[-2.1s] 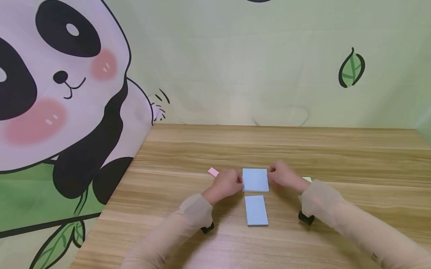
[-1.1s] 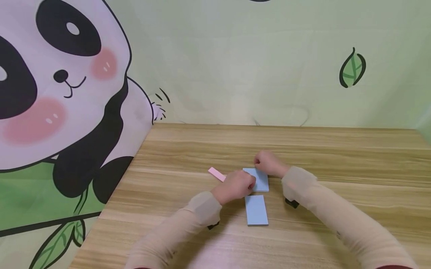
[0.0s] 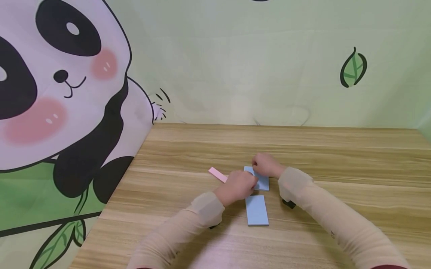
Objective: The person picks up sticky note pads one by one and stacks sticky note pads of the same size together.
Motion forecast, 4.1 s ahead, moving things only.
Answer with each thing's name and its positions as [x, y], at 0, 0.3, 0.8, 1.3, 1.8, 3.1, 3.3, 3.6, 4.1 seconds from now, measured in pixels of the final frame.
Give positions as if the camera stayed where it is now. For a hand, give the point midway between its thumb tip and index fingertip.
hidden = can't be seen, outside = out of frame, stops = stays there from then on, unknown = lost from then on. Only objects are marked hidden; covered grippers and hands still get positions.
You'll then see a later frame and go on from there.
left hand: [245, 182] [245, 182] [237, 181] [238, 181] [234, 183] [237, 176] stops
right hand: [250, 166] [251, 166] [254, 165] [254, 165] [257, 164] [261, 167] [261, 167] [260, 167] [265, 167]

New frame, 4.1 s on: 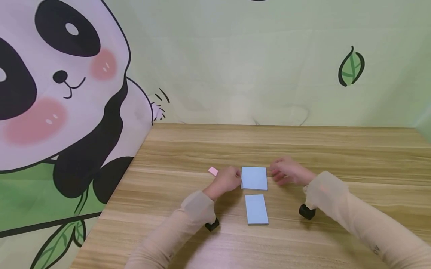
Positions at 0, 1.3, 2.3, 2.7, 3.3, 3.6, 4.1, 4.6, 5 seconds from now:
left hand: [235, 176] [256, 181] [263, 183] [263, 183] [269, 177] [271, 177] [275, 183] stops
right hand: [264, 166] [279, 167] [284, 171] [280, 174] [296, 166] [301, 170] [299, 171] [295, 171] [295, 169]

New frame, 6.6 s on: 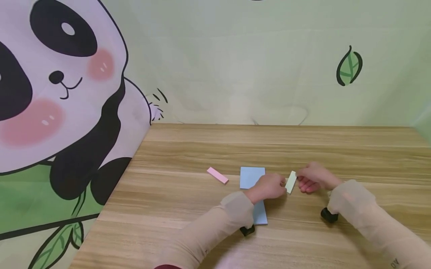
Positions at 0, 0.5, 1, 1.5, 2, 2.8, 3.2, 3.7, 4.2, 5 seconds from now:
left hand: [275, 186] [278, 186] [272, 182] [276, 184] [273, 180] [274, 176] [274, 171] [266, 167] [258, 170] [249, 173]
right hand: [288, 174] [285, 175] [284, 170] [281, 169] [280, 169] [280, 169] [280, 167] [277, 163] [270, 163] [259, 164]

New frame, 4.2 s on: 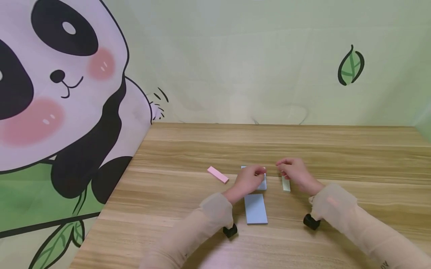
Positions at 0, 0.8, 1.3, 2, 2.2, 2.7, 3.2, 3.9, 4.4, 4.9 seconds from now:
left hand: [258, 170] [249, 172] [242, 173] [230, 177] [228, 178] [221, 180] stops
right hand: [271, 163] [259, 164] [251, 165] [243, 164] [241, 165] [235, 166] [230, 164] [224, 166] [221, 170] [220, 172]

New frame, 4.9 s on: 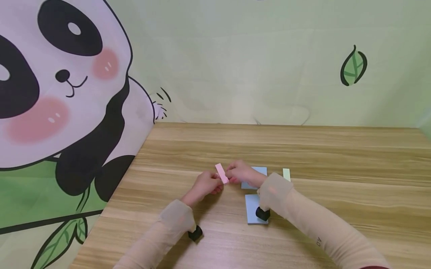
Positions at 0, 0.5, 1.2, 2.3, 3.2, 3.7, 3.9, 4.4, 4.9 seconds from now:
left hand: [220, 180] [218, 175] [218, 172] [219, 171] [223, 173] [223, 174] [222, 174] [223, 173] [226, 173]
right hand: [222, 172] [224, 169] [224, 171] [226, 170] [239, 163] [242, 165] [244, 165] [249, 165] [255, 165]

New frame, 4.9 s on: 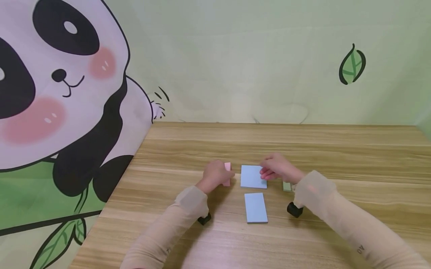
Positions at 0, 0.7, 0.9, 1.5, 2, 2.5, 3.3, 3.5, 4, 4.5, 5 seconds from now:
narrow pink sticky note pad: [227, 174] [238, 176] [243, 177] [255, 179] [265, 181] [271, 181] [280, 181] [283, 181] stops
left hand: [225, 172] [236, 175] [240, 176] [251, 179] [260, 180] [266, 179] [275, 180] [277, 181] [280, 180] [270, 175] [269, 180]
right hand: [254, 164] [261, 166] [262, 165] [270, 165] [278, 167] [281, 169] [284, 169] [284, 170] [282, 172] stops

